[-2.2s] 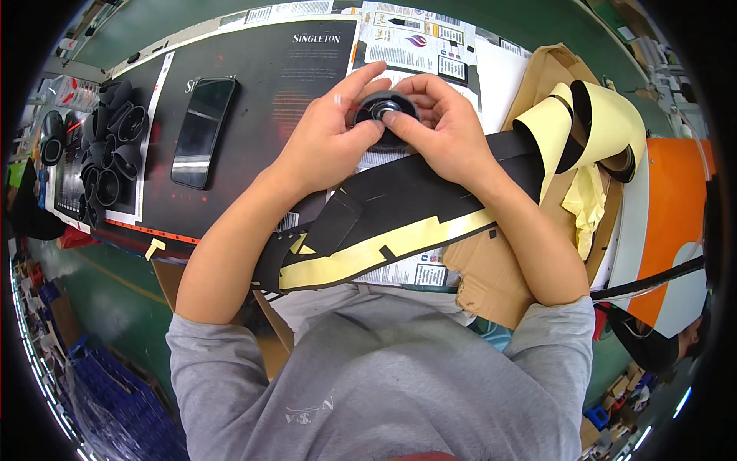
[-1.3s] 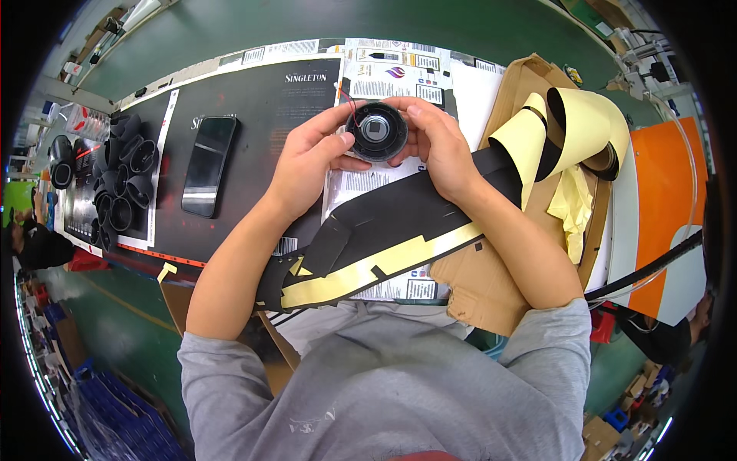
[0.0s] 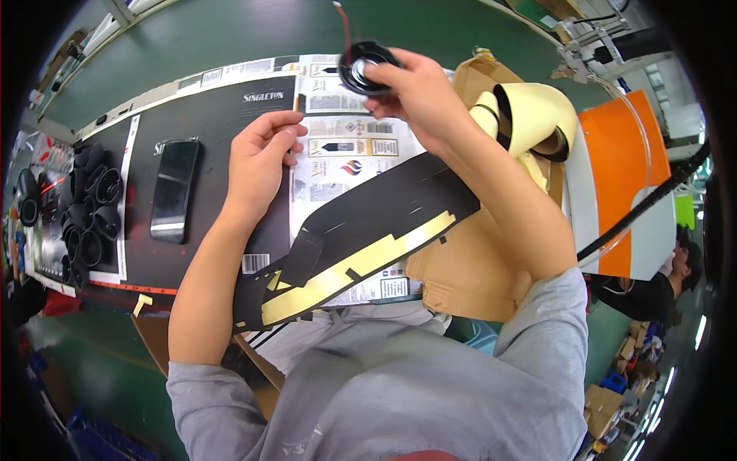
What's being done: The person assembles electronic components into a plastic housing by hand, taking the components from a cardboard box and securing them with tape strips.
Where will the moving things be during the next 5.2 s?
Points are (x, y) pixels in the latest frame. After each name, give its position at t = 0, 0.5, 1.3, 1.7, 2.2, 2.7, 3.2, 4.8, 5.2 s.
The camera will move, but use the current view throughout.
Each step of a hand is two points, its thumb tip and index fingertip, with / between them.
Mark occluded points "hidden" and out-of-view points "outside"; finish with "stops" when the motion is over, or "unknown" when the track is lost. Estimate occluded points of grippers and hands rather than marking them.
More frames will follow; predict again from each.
black round housing with wired speaker fitted: (367, 68) (349, 32) (222, 106) stops
long black foam tape sheet with yellow backing: (366, 228) (366, 228) (330, 252) (318, 254) (304, 266) (309, 253) (317, 324) (355, 310) (356, 294)
left hand: (291, 129)/(302, 118) (314, 144)/(320, 135) (306, 119)/(313, 114) (172, 127)/(173, 118) (217, 323)/(195, 313) (220, 323)/(204, 302) (123, 353)/(108, 337) (215, 298)/(213, 283) (205, 366)/(210, 355)
right hand: (364, 66)/(358, 71) (348, 36)/(361, 25) (325, 235)/(328, 211) (315, 229)/(309, 198) (316, 214)/(304, 182) (335, 208)/(313, 169) (350, 250)/(331, 215) (419, 294)/(378, 284) (466, 231)/(432, 199)

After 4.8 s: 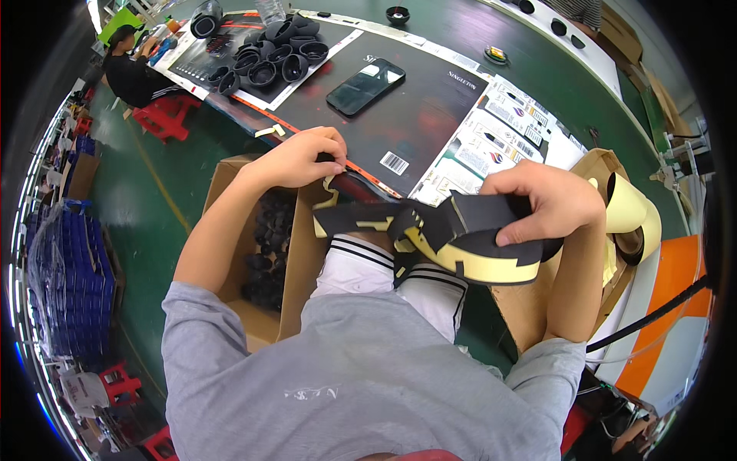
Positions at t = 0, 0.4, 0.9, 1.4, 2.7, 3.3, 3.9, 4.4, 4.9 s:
long black foam tape sheet with yellow backing: (449, 230) (477, 192) (505, 158) (533, 181) (444, 172) (467, 173) stops
black round plastic housing: hidden hidden hidden hidden (313, 96) (381, 70) (424, 93) (427, 96) (429, 99)
small silver speaker with red wire: (594, 134) (594, 134) (594, 134) (594, 134) (594, 134) (594, 134) (516, 48) (545, 29) (315, 147)
left hand: (334, 171)/(341, 161) (296, 188)/(303, 189) (408, 214)/(419, 175) (375, 119)/(364, 121) (325, 95)/(325, 87) (381, 93)/(394, 45) (486, 55)/(486, 46) (457, 57)/(472, 75) (291, 164)/(282, 173)
right hand: (505, 242)/(483, 214) (557, 217)/(545, 180) (577, 188)/(568, 159) (611, 214)/(606, 191) (402, 140)/(399, 135) (420, 76)/(410, 83) (414, 91)/(414, 82) (434, 100)/(434, 101) (443, 92)/(438, 89)

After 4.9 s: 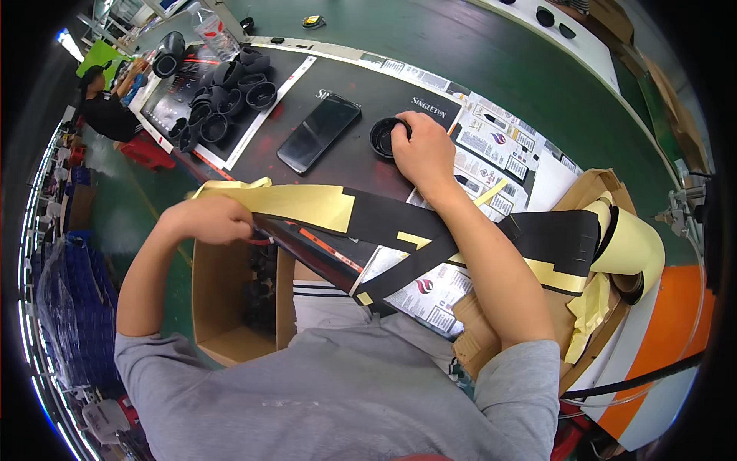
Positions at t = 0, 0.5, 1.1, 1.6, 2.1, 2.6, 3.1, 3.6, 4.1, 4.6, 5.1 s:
black round plastic housing: (388, 137) (414, 137) (399, 145) (399, 145) (399, 145) (410, 139) (398, 111) (377, 109) (375, 107) (365, 116) (377, 124)
small silver speaker with red wire: (258, 235) (383, 127) (371, 119) (385, 118) (400, 108) (430, 103) (415, 98) (406, 97) (410, 97) (392, 103) (377, 117)
left hand: (248, 237)/(245, 242) (390, 96)/(408, 126) (370, 92)/(400, 108) (386, 113)/(400, 114) (363, 94)/(377, 94) (409, 171)/(408, 122) (404, 137)/(404, 102) (359, 94)/(393, 90) (348, 83)/(388, 87) (351, 100)/(383, 106) (361, 96)/(396, 113)
right hand: (404, 126)/(400, 121) (408, 129)/(409, 123) (387, 140)/(392, 113) (393, 136)/(401, 118) (406, 121)/(417, 113) (436, 100)/(436, 107) (421, 107)/(428, 103) (410, 112)/(420, 101) (416, 109)/(426, 100) (395, 120)/(407, 108) (377, 138)/(391, 126)

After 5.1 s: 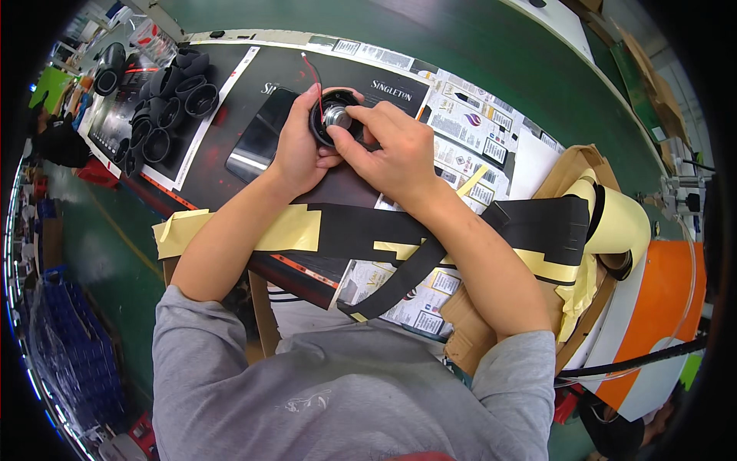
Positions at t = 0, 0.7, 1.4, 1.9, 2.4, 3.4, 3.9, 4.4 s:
long black foam tape sheet with yellow backing: (409, 235) (409, 235) (409, 235) (409, 235) (409, 235) (409, 235) (394, 247) (414, 235)
black round plastic housing: (335, 118) (337, 119) (369, 102) (361, 102) (371, 108) (365, 101) (332, 98) (349, 104)
small silver speaker with red wire: (336, 118) (334, 117) (369, 100) hidden hidden (377, 95) (347, 98) (363, 109)
left hand: (314, 85)/(357, 100) (315, 87)/(355, 98) (347, 115)/(350, 101) (349, 118)/(355, 101) (356, 122)/(363, 111) (368, 95)/(373, 88) (345, 83)/(358, 79) (360, 100)/(372, 85)
right hand: (337, 133)/(352, 117) (338, 127)/(347, 125) (367, 101)/(372, 95) (350, 111)/(355, 92) (356, 101)/(362, 98) (400, 76)/(378, 66) (338, 217)/(317, 209) (352, 170)/(352, 162)

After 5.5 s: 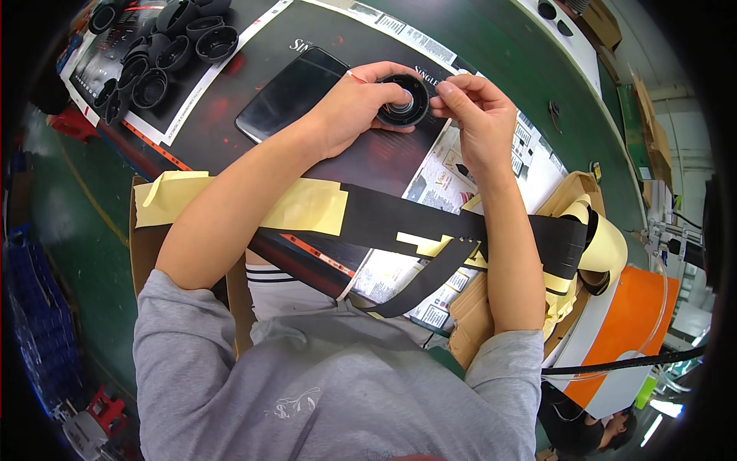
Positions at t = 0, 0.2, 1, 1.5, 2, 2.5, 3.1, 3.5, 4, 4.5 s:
black round plastic housing: (403, 100) (403, 101) (403, 103) (404, 103) (400, 102) (404, 98) (417, 107) (409, 99) (414, 126) (432, 120)
small silver speaker with red wire: (401, 101) (401, 103) (401, 104) (402, 104) (399, 98) (404, 97) (415, 105) (409, 99) (416, 124) (432, 118)
small silver speaker with red wire: (554, 109) (554, 109) (554, 109) (554, 109) (554, 109) (554, 109) (491, 116) (458, 122) (458, 138) hidden
small black foam tape piece: (435, 88) (434, 85) (447, 75) (436, 79) (402, 96) (404, 97) (407, 98) (409, 99) (416, 124) (432, 118)
left hand: (407, 94)/(421, 82) (409, 95)/(422, 83) (412, 96)/(424, 85) (412, 96)/(425, 85) (402, 72)/(422, 78) (410, 86)/(422, 78) (424, 108)/(434, 90) (394, 109)/(423, 75) (404, 142)/(427, 75) (417, 103)/(431, 87)
right hand: (444, 84)/(443, 79) (445, 82)/(448, 76) (448, 85)/(450, 71) (437, 89)/(438, 72) (410, 104)/(408, 94) (455, 70)/(465, 60) (454, 12)/(458, 12) (458, 100)/(454, 112) (472, 117)/(468, 103) (431, 132)/(430, 130)

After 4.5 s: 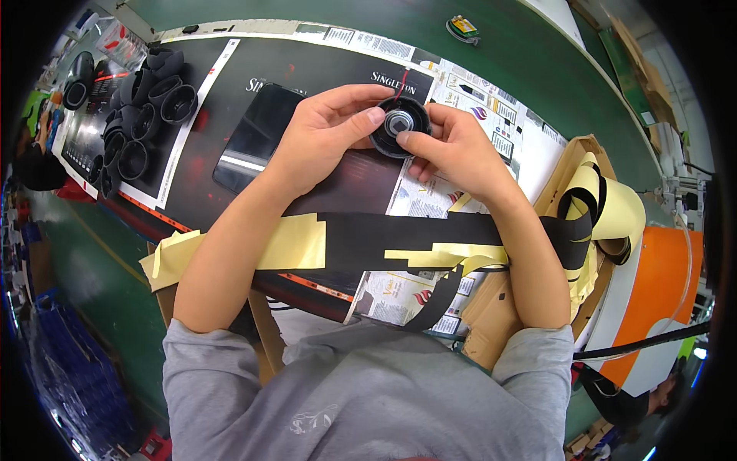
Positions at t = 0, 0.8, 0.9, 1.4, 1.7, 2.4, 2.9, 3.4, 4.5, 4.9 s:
black round plastic housing: (400, 126) (393, 147) (394, 151) (407, 134) (405, 132) (407, 137) (399, 160) (401, 153) (412, 134) (403, 139)
small silver speaker with red wire: (398, 123) (390, 145) (390, 146) (402, 130) (401, 129) (410, 135) hidden hidden (412, 134) (401, 137)
small black foam tape piece: (398, 123) (392, 145) (392, 146) (402, 130) (401, 129) hidden hidden hidden (412, 134) (401, 137)
left hand: (376, 113)/(390, 91) (364, 97)/(380, 94) (366, 102)/(381, 97) (379, 124)/(382, 107) (379, 123)/(380, 107) (392, 145)/(393, 126) (398, 169)/(393, 149) (396, 159)/(397, 138) (382, 130)/(386, 116) (377, 130)/(381, 120)
right hand: (401, 138)/(403, 134) (391, 151)/(392, 136) (391, 155)/(393, 132) (416, 138)/(402, 118) (436, 122)/(397, 118) (433, 111)/(395, 112) (405, 128)/(385, 129) (408, 116)/(386, 124) (435, 98)/(401, 126) (428, 103)/(382, 120)

